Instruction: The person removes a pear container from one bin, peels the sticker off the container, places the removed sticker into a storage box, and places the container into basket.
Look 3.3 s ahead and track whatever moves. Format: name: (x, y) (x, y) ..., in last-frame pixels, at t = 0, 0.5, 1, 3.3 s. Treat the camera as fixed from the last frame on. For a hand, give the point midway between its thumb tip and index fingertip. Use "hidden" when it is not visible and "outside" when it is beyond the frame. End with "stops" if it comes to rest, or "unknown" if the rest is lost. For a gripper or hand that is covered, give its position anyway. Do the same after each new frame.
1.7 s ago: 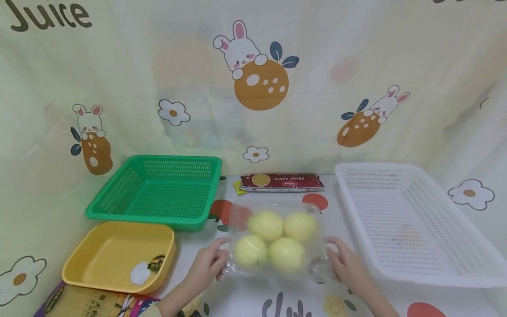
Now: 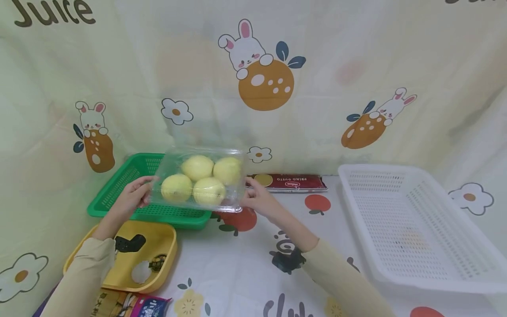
clear plastic container of pears: (200, 180) (180, 176) (169, 179) (173, 194)
left hand: (169, 179) (150, 177) (142, 181) unknown
right hand: (249, 188) (227, 183) (214, 186) unknown

